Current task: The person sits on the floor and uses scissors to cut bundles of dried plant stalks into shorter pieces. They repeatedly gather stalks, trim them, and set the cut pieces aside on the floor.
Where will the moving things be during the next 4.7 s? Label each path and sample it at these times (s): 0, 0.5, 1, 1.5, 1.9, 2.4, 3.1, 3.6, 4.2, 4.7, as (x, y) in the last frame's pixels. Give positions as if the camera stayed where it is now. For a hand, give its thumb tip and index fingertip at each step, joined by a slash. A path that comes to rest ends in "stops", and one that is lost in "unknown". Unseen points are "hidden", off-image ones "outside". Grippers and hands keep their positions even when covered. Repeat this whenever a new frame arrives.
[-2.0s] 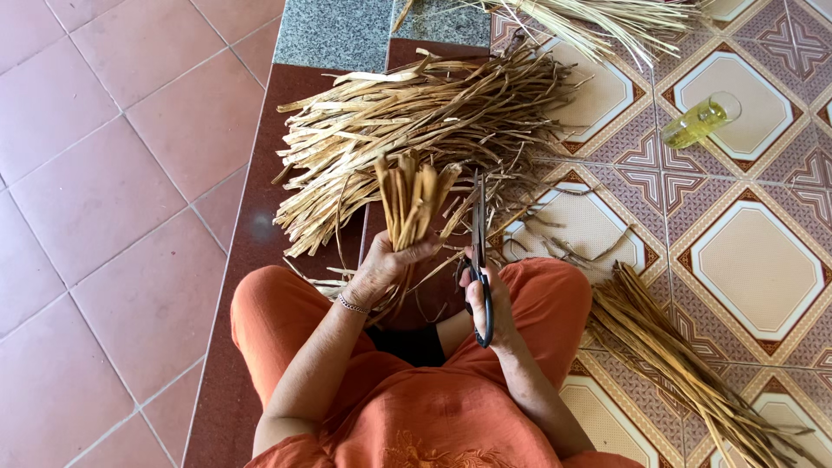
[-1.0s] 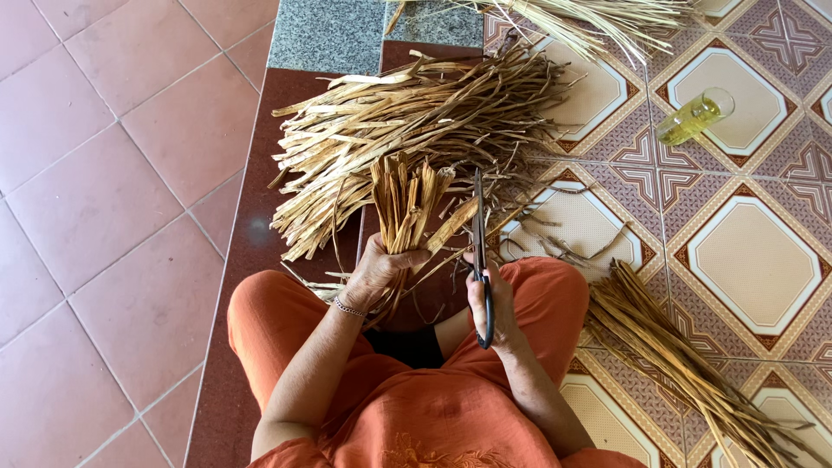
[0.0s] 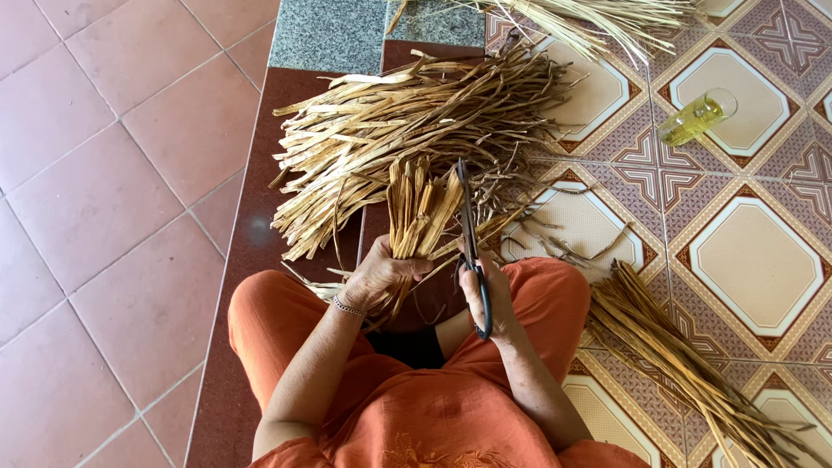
black-handled scissors: (472, 252) (472, 250) (480, 255) (483, 257) (480, 254) (503, 250) (465, 260) (468, 258) (466, 264) (469, 255)
bundle of dried stalks: (413, 229) (396, 222) (405, 223) (417, 226) (412, 227) (417, 221) (406, 224) (404, 227) (398, 225) (404, 228)
left hand: (427, 266)/(428, 256) (414, 244)/(421, 235) (422, 247)/(426, 239) (433, 257)/(431, 244) (426, 256)/(427, 248) (431, 246)/(434, 237) (423, 249)/(422, 233) (427, 246)/(430, 237) (423, 240)/(422, 233) (430, 249)/(432, 243)
right hand: (466, 274)/(461, 244) (468, 272)/(462, 242) (475, 272)/(467, 258) (478, 282)/(477, 247) (477, 278)/(472, 243) (493, 272)/(495, 241) (460, 283)/(456, 253) (463, 276)/(459, 255) (465, 292)/(458, 258) (466, 275)/(462, 245)

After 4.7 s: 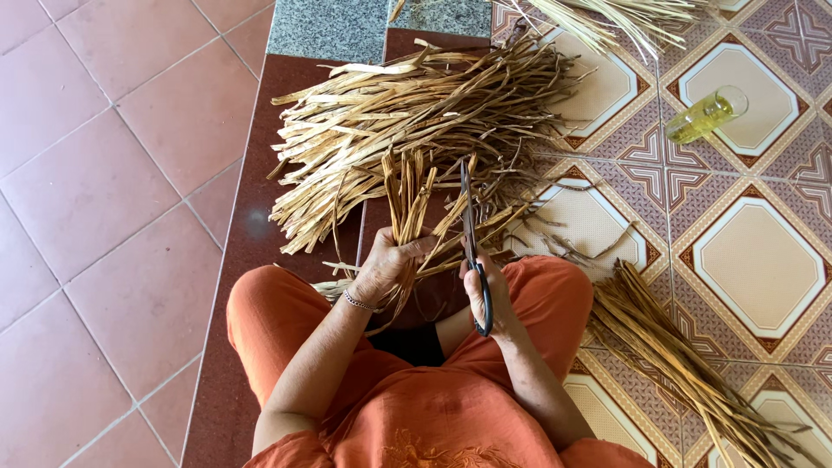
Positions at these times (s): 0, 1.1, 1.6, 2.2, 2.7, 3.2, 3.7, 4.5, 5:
black-handled scissors: (472, 250) (472, 252) (478, 248) (480, 251) (484, 264) (460, 257) (472, 251) (470, 256) (474, 247)
right hand: (469, 270)/(465, 239) (466, 275)/(466, 241) (476, 271)/(465, 242) (475, 269)/(468, 246) (473, 286)/(471, 257) (453, 279)/(457, 244) (465, 266)/(458, 255) (465, 276)/(465, 245) (469, 264)/(466, 243)

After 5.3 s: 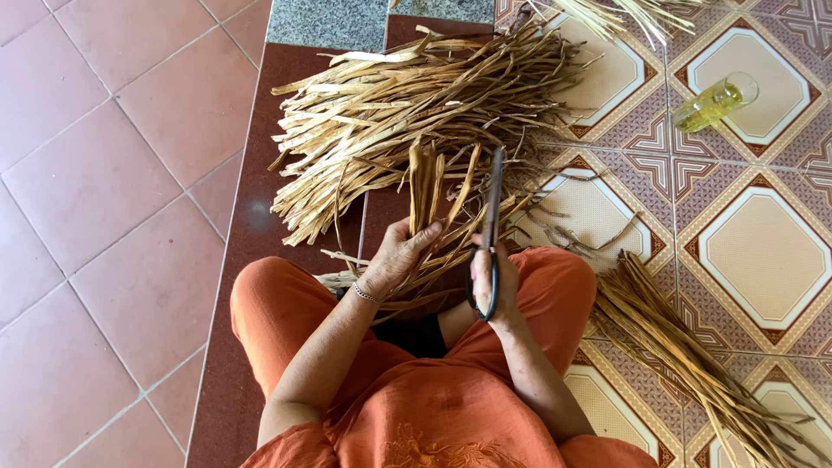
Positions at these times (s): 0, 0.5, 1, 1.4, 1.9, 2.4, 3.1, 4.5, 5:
black-handled scissors: (489, 238) (480, 239) (478, 231) (481, 227) (473, 238) (469, 237) (489, 236) (475, 234) (472, 230)
left hand: (436, 229)/(440, 229) (431, 226)/(431, 219) (432, 233)/(432, 223) (426, 223)/(429, 217) (425, 223)/(424, 220) (426, 228)/(428, 223) (431, 222)/(433, 222) stops
right hand: (479, 252)/(473, 240) (475, 259)/(472, 232) (469, 252)/(471, 221) (473, 242)/(468, 230) (464, 262)/(463, 232) (464, 259)/(465, 227) (478, 261)/(477, 232) (469, 254)/(468, 224) (466, 248)/(464, 223)

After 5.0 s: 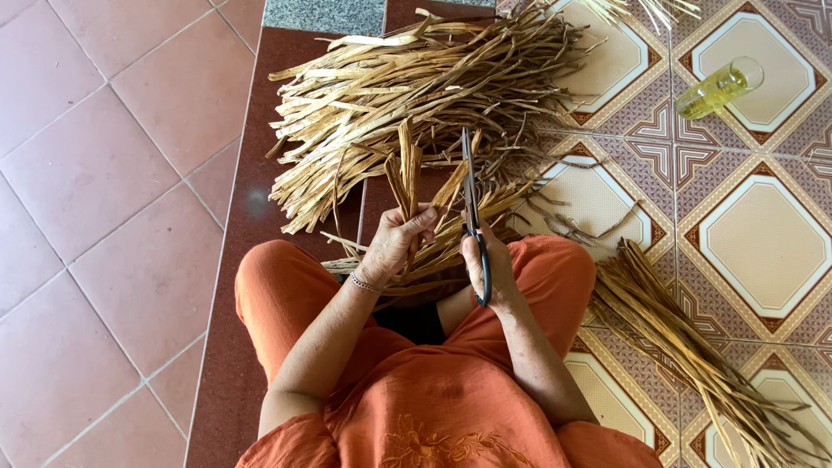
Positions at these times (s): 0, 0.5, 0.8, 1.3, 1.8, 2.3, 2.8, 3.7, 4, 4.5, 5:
black-handled scissors: (473, 221) (487, 217) (471, 222) (473, 213) (472, 219) (468, 233) (561, 230) (601, 206) (588, 198) (584, 206) (584, 206)
bundle of dried stalks: (412, 202) (407, 191) (411, 191) (433, 213) (432, 209) (426, 204) (449, 195) (429, 242) (421, 216) (419, 202) (439, 221)
left hand: (430, 212)/(438, 210) (420, 201)/(424, 193) (420, 199)/(433, 196) (441, 225)/(452, 213) (435, 217)/(444, 225) (428, 205)/(442, 203) (451, 212)/(446, 183) (412, 260)/(410, 248) (404, 245)/(401, 230) (412, 239)/(414, 230) (432, 249)/(415, 243)
right hand: (467, 239)/(465, 213) (479, 234)/(472, 219) (465, 247)/(466, 214) (469, 235)/(464, 232) (467, 234)/(462, 219) (464, 260)/(466, 221) (556, 237)/(543, 218) (593, 225)/(612, 209) (578, 216)/(599, 194) (460, 234)/(455, 230) (448, 204)/(435, 187)

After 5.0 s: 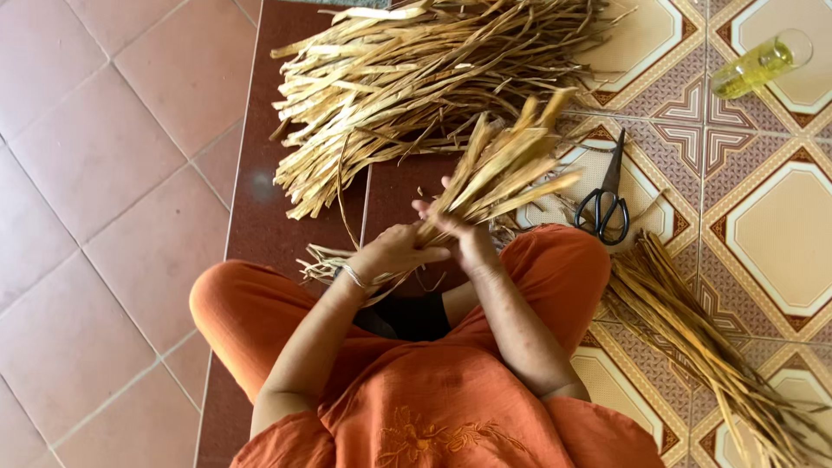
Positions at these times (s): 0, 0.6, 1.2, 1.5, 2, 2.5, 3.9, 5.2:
bundle of dried stalks: (449, 214) (414, 195) (282, 94) (402, 105) (440, 130) (457, 122) (720, 373) (690, 334)
left hand: (441, 244)/(424, 235) (376, 205)/(389, 160) (388, 103)/(392, 100) (468, 128)/(459, 98) (486, 178)/(476, 99) (502, 140)/(492, 116) (431, 202)/(435, 195) (403, 141)/(387, 100)
right hand: (457, 198)/(444, 178) (507, 173)/(506, 161) (441, 226)/(450, 190) (420, 199)/(436, 132) (425, 202)/(438, 137) (424, 180)/(446, 129) (772, 387)/(743, 388) (499, 192)/(499, 193)

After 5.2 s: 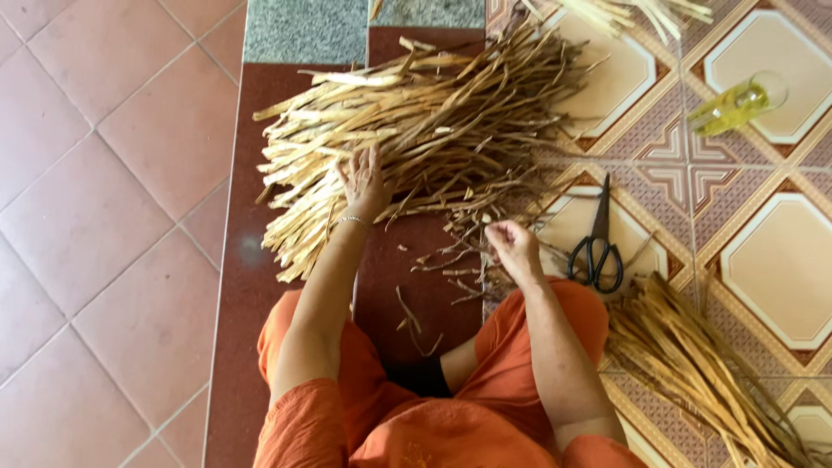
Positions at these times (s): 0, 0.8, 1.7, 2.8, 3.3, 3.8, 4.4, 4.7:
bundle of long dried stalks: (403, 189) (411, 209) (435, 273) (442, 260) (428, 235) (399, 198) (410, 190) (433, 174)
left hand: (392, 182)/(374, 143) (400, 220)/(393, 208) (422, 233)/(416, 220) (403, 279)/(398, 257) (422, 263)/(410, 235) (423, 273)/(382, 197) (452, 247)/(438, 203) (445, 251)/(443, 228)
right hand: (490, 230)/(491, 231) (467, 250)/(450, 224) (477, 235)/(475, 232) (453, 226)/(445, 249) (326, 136)/(348, 155) (347, 206)/(349, 158) (311, 190)/(321, 168) (366, 140)/(367, 123)

